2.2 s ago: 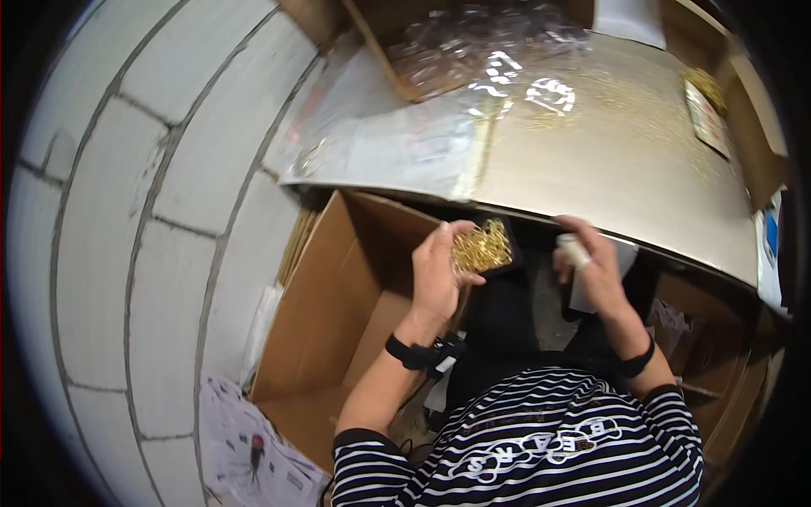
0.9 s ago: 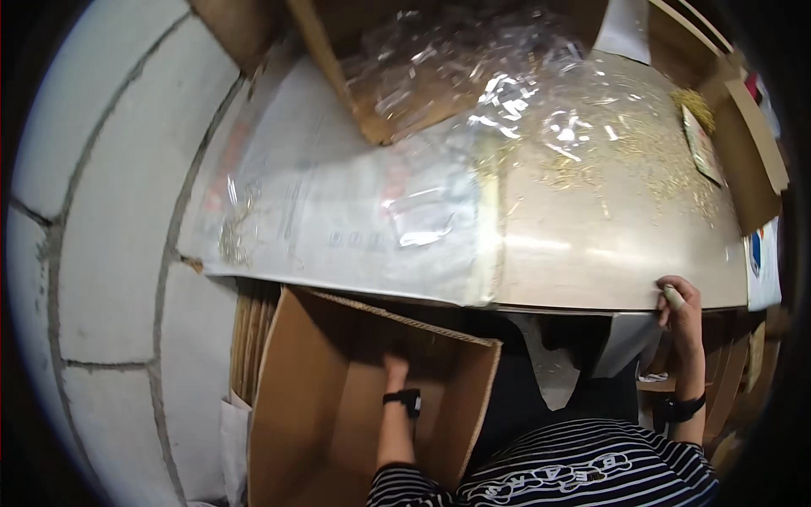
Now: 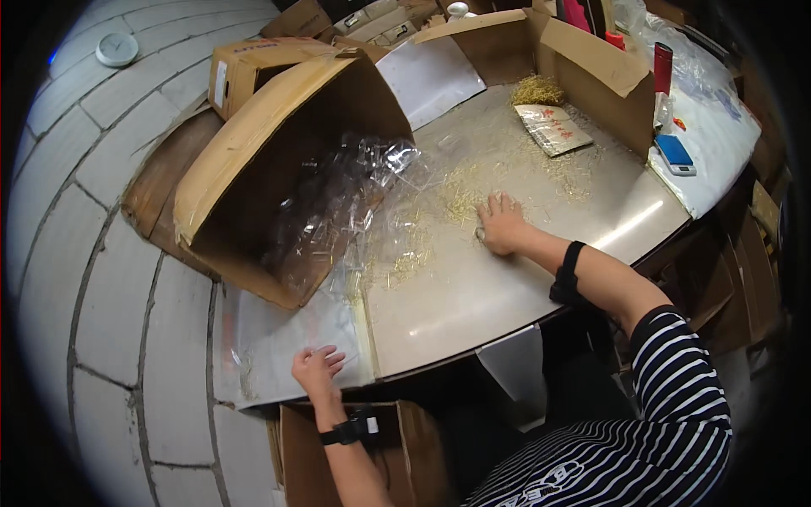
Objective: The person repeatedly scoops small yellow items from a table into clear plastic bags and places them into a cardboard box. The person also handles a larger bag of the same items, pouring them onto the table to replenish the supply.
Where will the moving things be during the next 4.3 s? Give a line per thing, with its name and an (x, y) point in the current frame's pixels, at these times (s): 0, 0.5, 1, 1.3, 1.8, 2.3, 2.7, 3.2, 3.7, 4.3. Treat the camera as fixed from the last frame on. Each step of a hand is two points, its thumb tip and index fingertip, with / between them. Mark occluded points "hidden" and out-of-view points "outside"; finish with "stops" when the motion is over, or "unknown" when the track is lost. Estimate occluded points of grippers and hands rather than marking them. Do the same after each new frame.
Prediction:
clear plastic pin container: (324, 356) (480, 421) (525, 389) (529, 394) (524, 395) (529, 392) (528, 388) (521, 405) (511, 414) (527, 411)
left hand: (324, 349)/(316, 346) (464, 417)/(477, 410) (503, 384)/(524, 379) (512, 388)/(529, 386) (501, 385)/(514, 382) (505, 382)/(521, 378) (505, 382)/(519, 376) (503, 398)/(520, 398) (497, 404)/(514, 402) (508, 405)/(529, 406)
right hand: (486, 236)/(485, 205) (502, 260)/(502, 232) (503, 317)/(498, 296) (515, 250)/(518, 225) (469, 303)/(467, 282) (499, 357)/(487, 333) (492, 345)/(480, 322) (558, 385)/(549, 376) (530, 425)/(514, 407) (526, 402)/(524, 391)

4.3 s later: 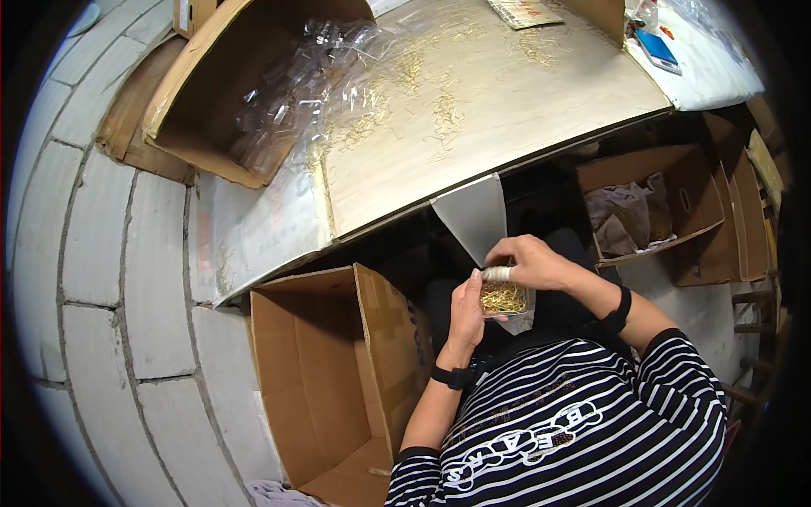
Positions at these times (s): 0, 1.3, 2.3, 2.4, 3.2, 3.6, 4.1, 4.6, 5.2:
clear plastic pin container: (503, 295) (488, 282) (499, 287) (498, 287) (487, 287) (471, 298) (500, 280) (500, 278) (493, 298)
left hand: (474, 271)/(499, 277) (461, 272)/(477, 268) (475, 276)/(485, 269) (475, 276)/(484, 269) (470, 279)/(480, 272) (457, 294)/(463, 287) (475, 260)/(490, 260) (474, 258)/(490, 257) (469, 275)/(492, 282)
right hand: (494, 269)/(492, 257) (505, 253)/(500, 249) (501, 265)/(506, 266) (501, 266)/(506, 267) (508, 294)/(505, 287) (488, 218)/(478, 210) (471, 164)/(448, 148) (479, 213)/(457, 191) (505, 289)/(498, 274)

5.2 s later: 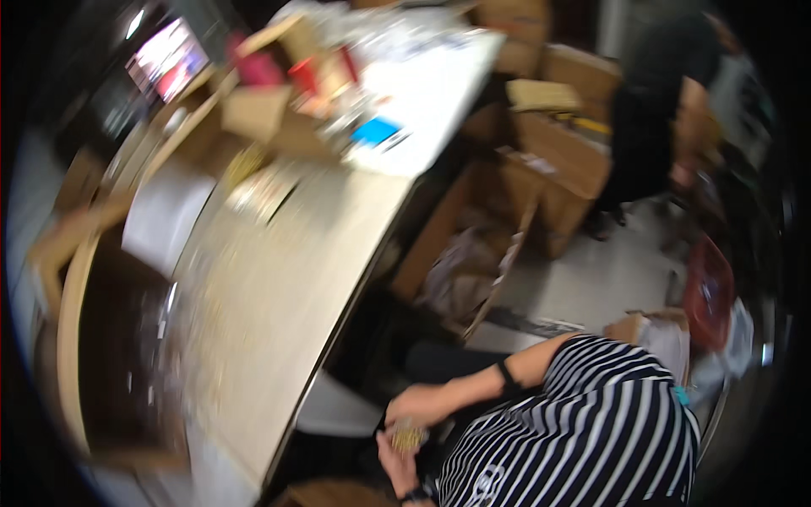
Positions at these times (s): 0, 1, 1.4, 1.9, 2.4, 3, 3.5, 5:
clear plastic pin container: (407, 439) (390, 442) (388, 440) (347, 455) outside hidden hidden hidden
left hand: (378, 435)/(399, 425) (385, 434)/(378, 419) (357, 451)/(371, 433) (316, 463)/(329, 448) outside (369, 506)/(367, 499) (354, 505)/(351, 500) (247, 469)/(253, 444)
right hand: (405, 431)/(391, 424) (400, 439)/(384, 434) (390, 401)/(379, 397) (342, 439)/(334, 432) (306, 339)/(295, 332) (327, 287)/(322, 284) (317, 333)/(314, 330) (272, 353)/(259, 336)

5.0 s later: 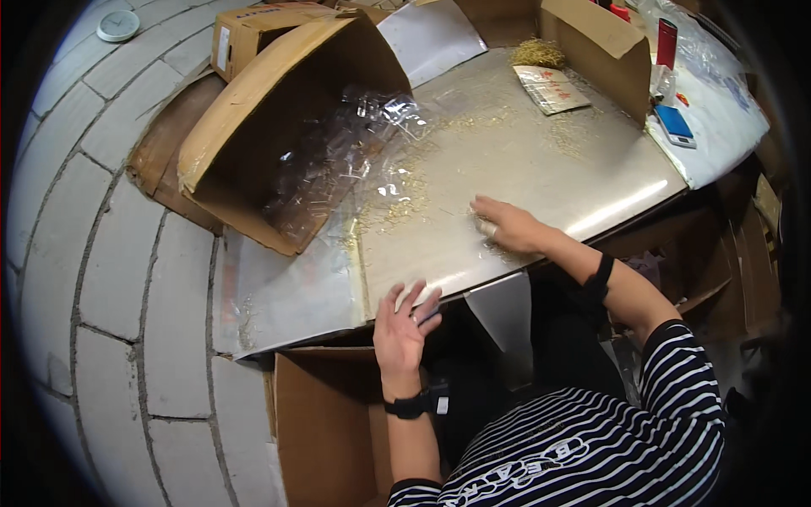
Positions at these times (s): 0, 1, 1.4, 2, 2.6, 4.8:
clear plastic pin container: (418, 311) (519, 356) (520, 362) (507, 372) (511, 361) (524, 353)
left hand: (380, 304)/(405, 285) (497, 338)/(515, 337) (497, 345)/(512, 345) (496, 357)/(502, 357) (492, 342)/(503, 343) (502, 340)/(517, 337)
right hand: (488, 222)/(482, 199) (521, 299)/(508, 281) (542, 345)/(528, 333) (563, 153)/(568, 136) (497, 257)/(487, 226) (535, 342)/(521, 327)

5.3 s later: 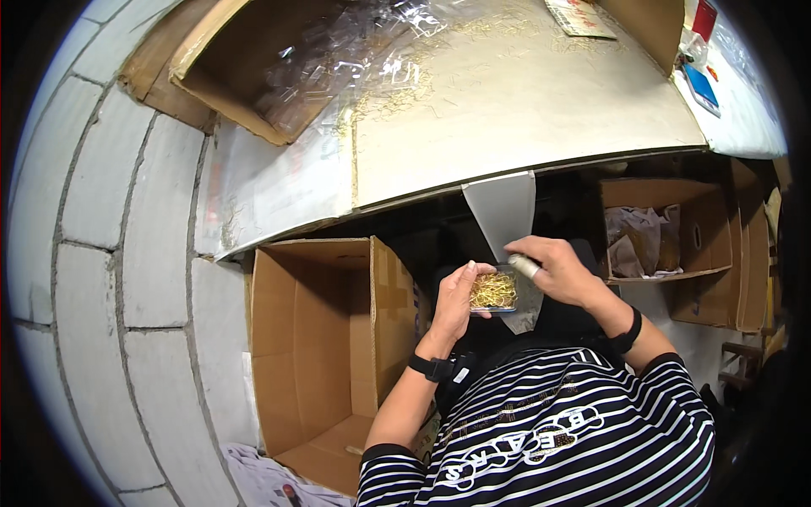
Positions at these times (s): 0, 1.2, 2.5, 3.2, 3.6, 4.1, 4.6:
clear plastic pin container: (493, 290) (336, 295) hidden hidden hidden hidden hidden
clear plastic pin container: hidden hidden hidden hidden (350, 86) (427, 219) (514, 278)
left hand: (474, 264)/(493, 271) (319, 301)/(327, 296) (313, 280)/(317, 279) (398, 84)/(384, 60) (340, 82)/(337, 71) (393, 219)/(416, 202) (493, 252)/(508, 253)
right hand: (519, 263)/(511, 249) (552, 134)/(548, 127) (471, 120)/(465, 114) (404, 136)/(389, 121) (421, 98)/(418, 73) (481, 140)/(473, 114) (472, 160)/(466, 132)

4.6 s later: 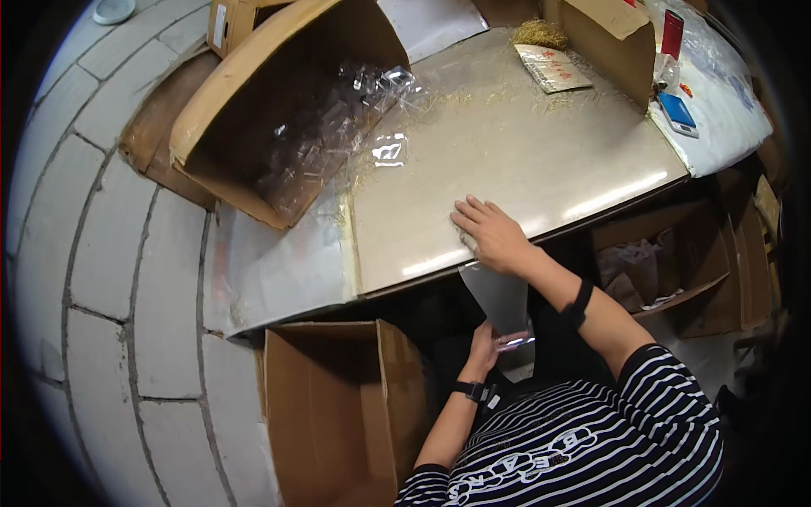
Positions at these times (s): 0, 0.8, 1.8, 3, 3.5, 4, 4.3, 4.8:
clear plastic pin container: (513, 338) (514, 340) (487, 340) (509, 356) (490, 348) (488, 332) (488, 346) (490, 350)
left hand: (491, 317)/(505, 316) (495, 323)/(509, 321) (479, 328)/(489, 329) (488, 333)/(508, 339) (477, 330)/(488, 324) (464, 330)/(480, 312) (465, 334)/(484, 319) (464, 334)/(488, 328)
right hand: (462, 239)/(454, 212) (532, 305)/(516, 294) (483, 183)/(484, 156) (552, 333)/(541, 321) (511, 360)/(492, 336) (498, 365)/(488, 349) (498, 359)/(492, 353) (505, 347)/(488, 331)

